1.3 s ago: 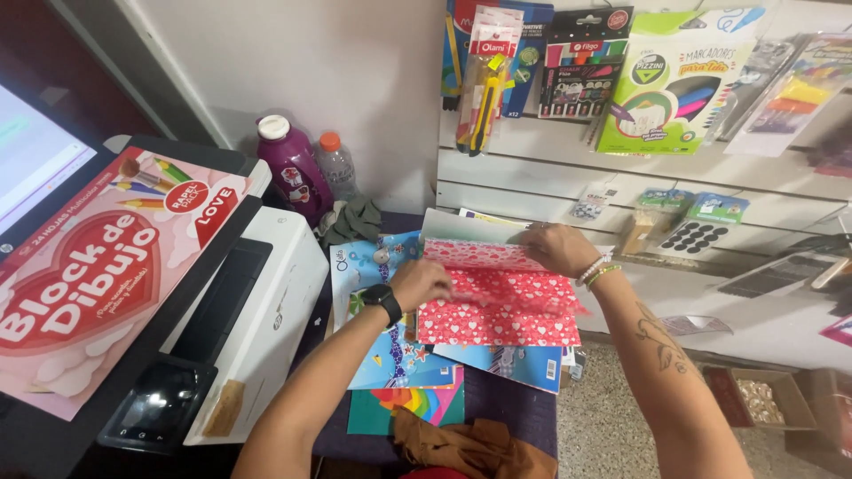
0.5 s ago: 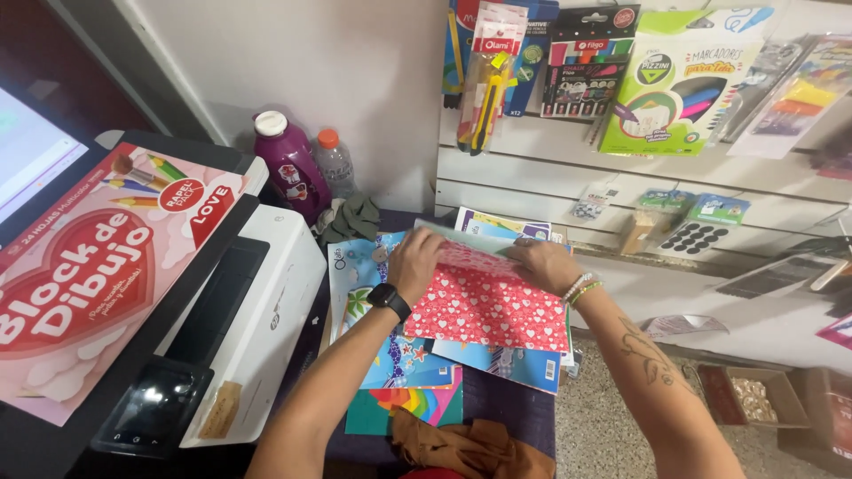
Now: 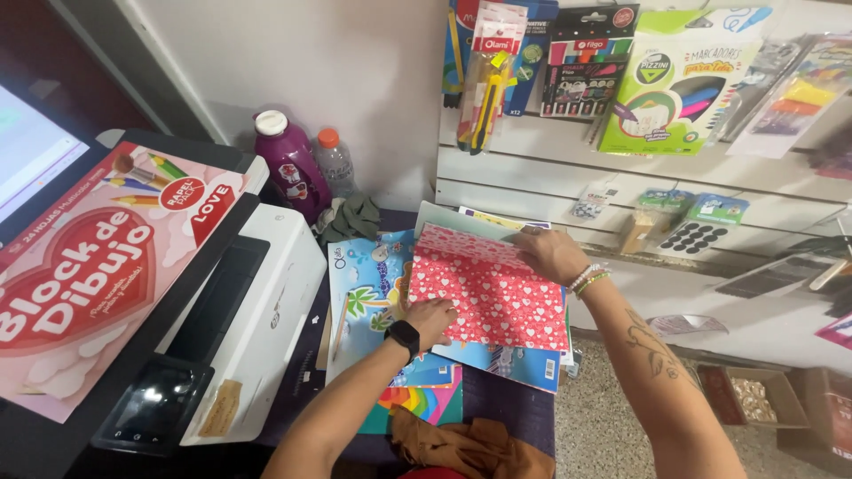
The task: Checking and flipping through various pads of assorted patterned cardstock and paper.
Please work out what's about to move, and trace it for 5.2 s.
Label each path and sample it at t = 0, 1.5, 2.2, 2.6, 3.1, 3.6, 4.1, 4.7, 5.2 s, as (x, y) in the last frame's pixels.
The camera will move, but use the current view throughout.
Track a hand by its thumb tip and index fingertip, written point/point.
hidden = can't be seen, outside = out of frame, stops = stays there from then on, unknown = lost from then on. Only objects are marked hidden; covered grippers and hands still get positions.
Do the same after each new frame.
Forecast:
blue Línea fantasía pad with heart-patterned sheets: (489, 293) (484, 289) (503, 261) (511, 276) (510, 266) (504, 291) (506, 278) stops
brown cloth: (471, 448) (471, 448) (471, 448) (471, 448) (471, 448) (471, 448) (450, 446) (519, 320) (493, 241)
left hand: (449, 344)/(454, 316) (441, 308)/(440, 293) (430, 258)/(414, 246) (437, 272)/(436, 246) (444, 278)/(439, 270) (459, 336)/(445, 352) (490, 395)/(506, 354) (477, 355)/(499, 334) (476, 358)/(495, 337)
right hand: (517, 257)/(515, 249) (526, 289)/(525, 287) (550, 276)/(583, 265) (555, 290)/(573, 266) (578, 269)/(595, 255) (547, 236)/(544, 210) (476, 452)/(465, 442) (558, 338)/(543, 302) (471, 241)/(476, 222)

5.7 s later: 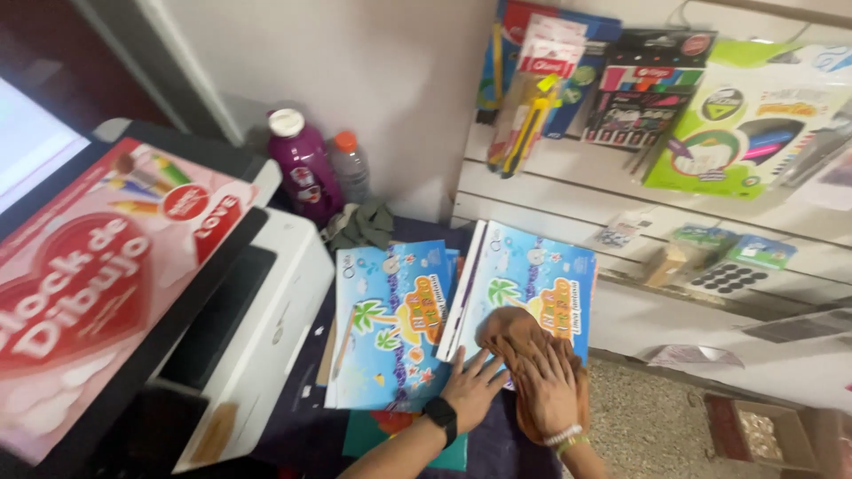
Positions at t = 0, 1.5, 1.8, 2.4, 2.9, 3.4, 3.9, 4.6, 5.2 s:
blue Línea fantasía pad with palm tree cover: (389, 323) (425, 263) (499, 330) (501, 350) (504, 345) (510, 335) (493, 325) (469, 353) (515, 376)
purple patterned sheet: hidden hidden hidden hidden hidden (511, 378) (497, 360) (546, 402) (718, 426)
brown cloth: (535, 366) (510, 460) stops
wooden pencil: (342, 346) (309, 282) (376, 272) (370, 340) stops
left hand: (493, 389)/(509, 373) (318, 315)/(324, 290) (370, 299)/(367, 273) (450, 403)/(460, 366) (451, 400)/(445, 414) (479, 334)/(476, 327) (452, 247)/(466, 246) (419, 248)/(430, 244) (454, 350)/(442, 322)
right hand: (520, 378)/(518, 351) (469, 395)/(466, 334) (516, 389)/(525, 367) (481, 409)/(479, 418) (481, 417)/(483, 407) (489, 406)/(494, 410) (490, 399)/(497, 409) (575, 447)/(572, 452) outside

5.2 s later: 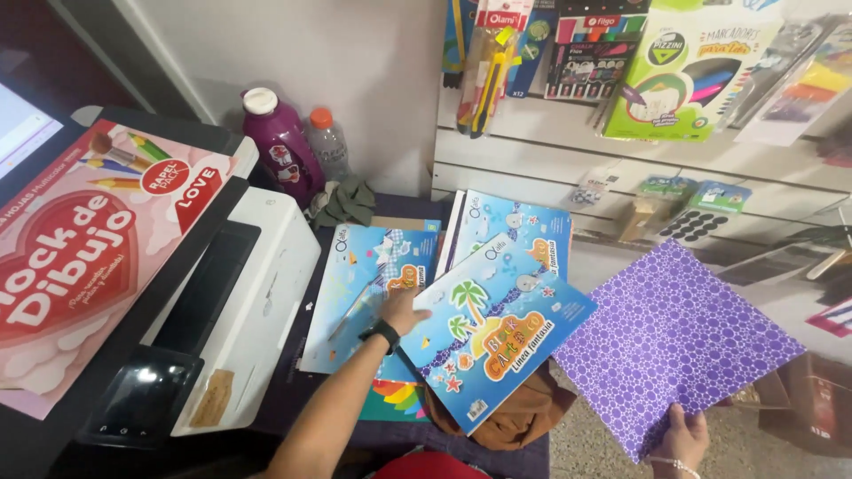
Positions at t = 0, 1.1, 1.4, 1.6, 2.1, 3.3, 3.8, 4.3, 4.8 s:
blue Línea fantasía pad with heart-patterned sheets: (513, 239) (513, 239) (543, 273) (548, 280) (499, 272) (520, 284) (505, 284) (498, 295) (498, 295)
blue Línea fantasía pad with palm tree cover: (493, 330) (370, 298) (370, 298) (370, 298) (370, 298) (370, 298) (362, 304) (365, 303) (316, 261)
purple patterned sheet: (672, 346) (711, 373) (716, 367) (715, 355) (529, 289) hidden hidden hidden hidden
left hand: (433, 312)/(420, 288) (514, 358)/(520, 309) (492, 340)/(481, 342) (472, 310)/(473, 310) (417, 308)/(415, 299) (469, 328)/(463, 299) (358, 329)/(332, 307) (301, 361)/(293, 353) (139, 346)/(129, 333)
right hand: (674, 405)/(675, 411) (728, 434)/(733, 457) (726, 427)/(725, 430) (722, 413)/(722, 416) (563, 312)/(569, 306) (576, 297)/(560, 301) (541, 321)/(564, 295) (534, 322)/(559, 299) (536, 327)/(561, 304)

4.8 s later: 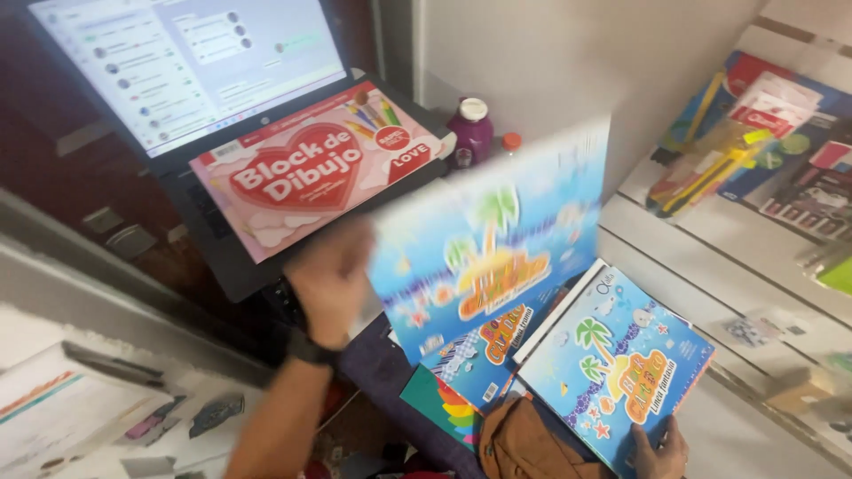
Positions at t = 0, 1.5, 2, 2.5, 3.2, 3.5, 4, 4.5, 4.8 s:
blue Línea fantasía pad with palm tree cover: (490, 246) (336, 180) stops
blue Línea trama pad with paper boat cover: (482, 353) (482, 353) (499, 304) (626, 222) (649, 379) (643, 378) (632, 372) (617, 374) (612, 373)
left hand: (367, 239)/(364, 226) (426, 353)/(413, 310) (434, 308)/(424, 312) (458, 265)/(478, 256) (537, 300)/(548, 306) (529, 433)/(568, 403) (525, 410)/(562, 386) (521, 401)/(558, 381) (512, 409)/(559, 382)
right hand: (634, 422)/(672, 417) (462, 359)/(439, 321) (474, 374)/(467, 365) (468, 387)/(458, 365) (573, 422)/(567, 414) (555, 430)/(563, 445) (549, 426)/(554, 439) (546, 424)/(547, 425) (546, 424)/(549, 426)

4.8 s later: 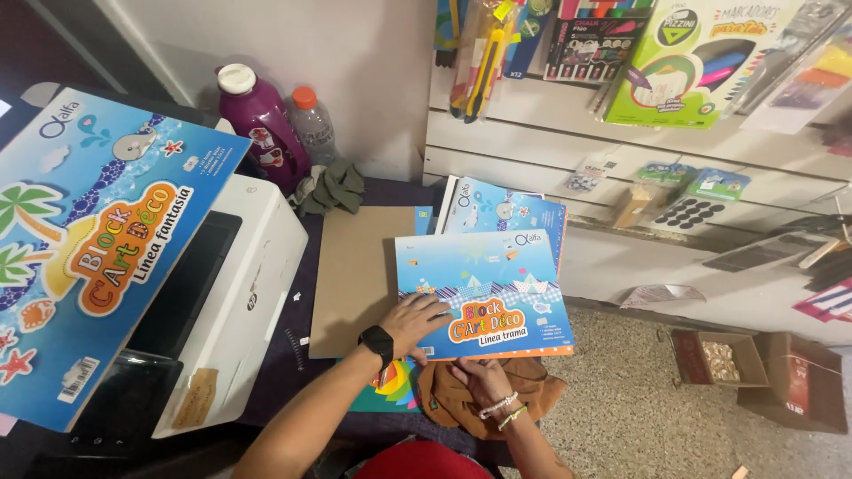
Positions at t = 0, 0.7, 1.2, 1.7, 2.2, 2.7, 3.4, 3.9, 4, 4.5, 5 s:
wooden pencil: (383, 362) (383, 362) (383, 362) (380, 332) (466, 314) (480, 236) (429, 261) (429, 263) (430, 265) (430, 263) (446, 260)
left hand: (425, 364)/(452, 317) (419, 316)/(453, 311) (423, 335)/(449, 309) (391, 338)/(381, 355) (449, 340)/(435, 355) (387, 290)/(390, 282) (406, 266)/(397, 265) stops
right hand: (459, 359)/(462, 359) (472, 340)/(462, 334) (470, 340)/(464, 337) (485, 375)/(485, 370) (478, 306)/(462, 308) (447, 233)/(444, 232) (404, 259)/(406, 259) (404, 258)/(408, 260) (404, 257)/(407, 261) (405, 256)/(408, 259) (417, 251)/(420, 253)

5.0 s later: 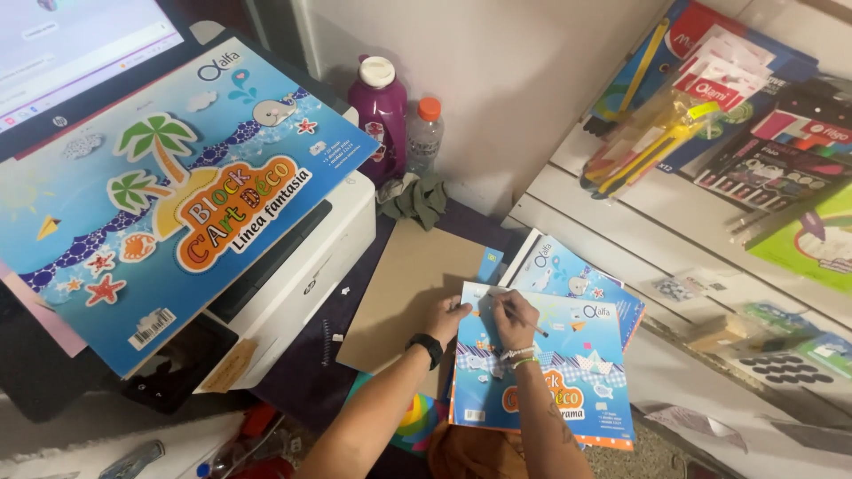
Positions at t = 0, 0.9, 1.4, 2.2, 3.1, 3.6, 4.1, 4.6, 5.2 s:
blue Línea trama pad with paper boat cover: (541, 363) (542, 364) (545, 364) (551, 385) (556, 387) (544, 393) (542, 382) (551, 393) (552, 393)
wooden pencil: (522, 319) (522, 318) (536, 319) hidden (399, 339) stops
left hand: (474, 299)/(459, 294) (477, 300)/(465, 294) (474, 311)/(462, 293) (437, 365)/(429, 351) (450, 394)/(462, 410) (492, 325)/(494, 321) (469, 424)/(486, 400) (504, 405)/(497, 389) (486, 431)/(518, 399)
right hand: (495, 297)/(496, 300) (497, 297)/(498, 301) (504, 300)/(502, 300) (456, 403)/(461, 380) (559, 471)/(556, 467) (579, 432)/(598, 395) (678, 308)/(678, 295) (683, 331)/(649, 316) (648, 332)/(648, 304)

